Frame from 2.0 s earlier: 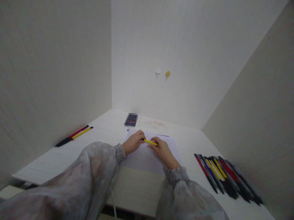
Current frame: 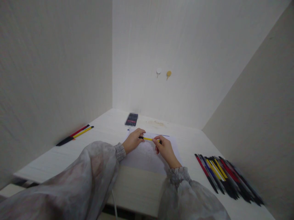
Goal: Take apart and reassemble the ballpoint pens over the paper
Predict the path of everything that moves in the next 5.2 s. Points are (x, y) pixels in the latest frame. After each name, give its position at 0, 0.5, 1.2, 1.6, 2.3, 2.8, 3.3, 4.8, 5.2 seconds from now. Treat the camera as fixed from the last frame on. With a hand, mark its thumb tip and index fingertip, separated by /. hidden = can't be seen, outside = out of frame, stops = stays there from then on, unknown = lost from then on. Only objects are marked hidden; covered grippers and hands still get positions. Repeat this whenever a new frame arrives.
yellow and black ballpoint pen: (149, 139) (150, 138) (150, 139) (150, 139) (170, 143) (177, 146) (179, 145) (174, 141) (174, 141)
left hand: (143, 140)/(146, 134) (145, 139)/(145, 137) (146, 140)/(144, 139) (147, 141)/(145, 140) (144, 136)/(142, 132) (139, 137)/(138, 136) stops
right hand: (154, 139)/(154, 140) (155, 139)/(155, 137) (158, 137)/(157, 144) (156, 138)/(156, 140) (185, 134)/(181, 134) (190, 138)/(187, 136) (195, 138)/(189, 140) (169, 140)/(167, 145) (169, 140)/(168, 146)

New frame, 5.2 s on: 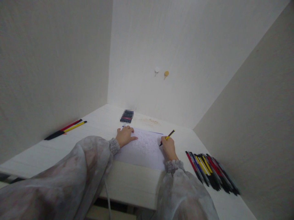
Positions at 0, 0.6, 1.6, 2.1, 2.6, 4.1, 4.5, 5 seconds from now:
yellow and black ballpoint pen: (167, 138) (171, 138) (164, 140) (188, 142) hidden hidden hidden hidden
yellow ballpoint pen barrel: (75, 126) (75, 126) (75, 126) (75, 126) (75, 126) (153, 131) (148, 134) (146, 134)
black pen grip and tip section: (56, 136) (56, 136) (56, 136) (56, 136) (56, 136) (141, 127) (138, 131) (136, 132)
left hand: (138, 138)/(134, 133) (138, 138)/(134, 133) (138, 137)/(134, 133) (138, 137)/(134, 133) (137, 136)/(134, 133) (143, 132)/(142, 124) (137, 128)/(136, 131) (136, 128)/(135, 127)
right hand: (163, 137)/(162, 143) (170, 130)/(165, 134) (166, 132)/(166, 135) (188, 145)/(186, 142) (201, 154)/(201, 156) (161, 129)/(157, 132) (156, 132)/(154, 133) (154, 136)/(150, 136)

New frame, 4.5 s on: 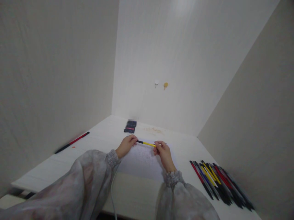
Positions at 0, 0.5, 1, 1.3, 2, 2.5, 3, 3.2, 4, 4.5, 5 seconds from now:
yellow ballpoint pen barrel: (150, 144) (148, 145) (147, 146) (148, 144) (147, 146) (148, 146) (148, 146) (148, 147) (149, 147) (151, 149) (159, 152)
left hand: (138, 138)/(137, 141) (137, 139)/(136, 138) (137, 139)/(138, 137) (138, 138)/(139, 138) (140, 141)/(139, 149) (139, 141)/(138, 148) (139, 141)/(138, 149) (139, 142)/(138, 149) (139, 143)/(138, 149) (139, 143)/(138, 149) (138, 147)/(139, 146)
right hand: (156, 143)/(155, 144) (154, 147)/(151, 146) (154, 144)/(152, 147) (155, 146)/(152, 145) (153, 146)/(152, 147) (153, 146)/(154, 145) (155, 144)/(154, 144) (154, 146)/(155, 149) (154, 148)/(156, 147) (156, 146)/(155, 145) (165, 147)/(163, 146)

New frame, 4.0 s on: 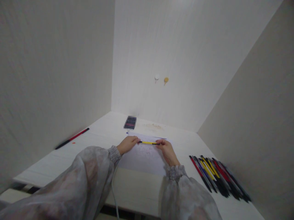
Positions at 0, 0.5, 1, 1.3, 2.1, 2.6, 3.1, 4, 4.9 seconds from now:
yellow ballpoint pen barrel: (149, 143) (152, 145) (160, 147) (160, 146) (160, 144) (158, 146) (165, 151) hidden hidden
black pen grip and tip section: (140, 142) (140, 142) (136, 141) (137, 141) (136, 139) (138, 148) (135, 148) hidden hidden
thin pen ink refill: hidden (143, 143) (143, 145) (143, 145) (147, 146) (147, 146) (144, 148) (152, 141) (148, 150)
left hand: (140, 139)/(139, 144) (139, 139)/(138, 144) (139, 143)/(139, 142) (138, 143)/(139, 141) (137, 139)/(138, 140) (137, 146)/(140, 148) (135, 143)/(138, 148) (142, 146)/(143, 147) (142, 155)/(146, 143)
right hand: (155, 144)/(157, 143) (156, 141)/(156, 141) (165, 142)/(164, 142) (164, 141)/(162, 139) (166, 143)/(164, 142) (161, 144)/(160, 144) (149, 149)/(148, 149) (155, 142)/(153, 142) (154, 143)/(152, 144)

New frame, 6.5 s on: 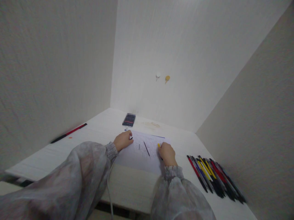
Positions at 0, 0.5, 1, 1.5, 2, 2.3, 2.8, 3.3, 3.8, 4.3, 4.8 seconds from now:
black pen grip and tip section: (131, 138) (130, 145) stops
left hand: (132, 140)/(132, 136) (132, 141)/(132, 136) (133, 141)/(132, 136) (134, 140)/(132, 137) (133, 141)/(132, 137) (133, 139)/(132, 136) (133, 140)/(132, 137) (128, 134)/(128, 134) (126, 133)/(126, 133) (126, 132)/(126, 133) (142, 145)/(136, 144)
right hand: (162, 147)/(161, 148) (148, 146)/(149, 148) (149, 148)/(149, 149) (153, 148)/(153, 148) (155, 148)/(154, 148) (151, 146)/(151, 148) (149, 149)/(149, 150) (168, 145)/(168, 147) (170, 145)/(168, 149) (170, 145)/(168, 149) (150, 145)/(151, 148)

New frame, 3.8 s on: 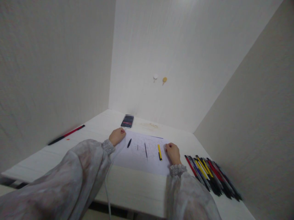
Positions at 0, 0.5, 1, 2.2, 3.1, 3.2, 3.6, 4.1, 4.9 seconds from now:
black pen grip and tip section: (130, 143) (130, 143) (130, 143) (130, 143) (130, 143) (130, 143) (130, 143) (128, 144) (135, 132)
thin pen ink refill: (146, 150) (146, 150) (146, 150) (143, 151) (141, 145) (141, 145) (142, 145) (144, 140) (142, 141)
small metal pen spring: (137, 147) (137, 147) hidden (135, 133) (137, 136) (137, 136) (139, 141) hidden hidden
left hand: (124, 133)/(124, 134) (124, 133)/(125, 134) (140, 145)/(135, 144) (135, 131)/(134, 134) (138, 133)/(136, 135) (138, 132)/(136, 135) (140, 137)/(139, 138) (137, 136)/(133, 135) (134, 129)/(134, 131)
right hand: (168, 145)/(166, 148) (168, 145)/(166, 148) (148, 145)/(149, 147) (149, 153)/(146, 152) (143, 150)/(142, 150) (144, 150)/(142, 149) (143, 149)/(142, 148) (146, 146)/(144, 146) (145, 147)/(144, 148)

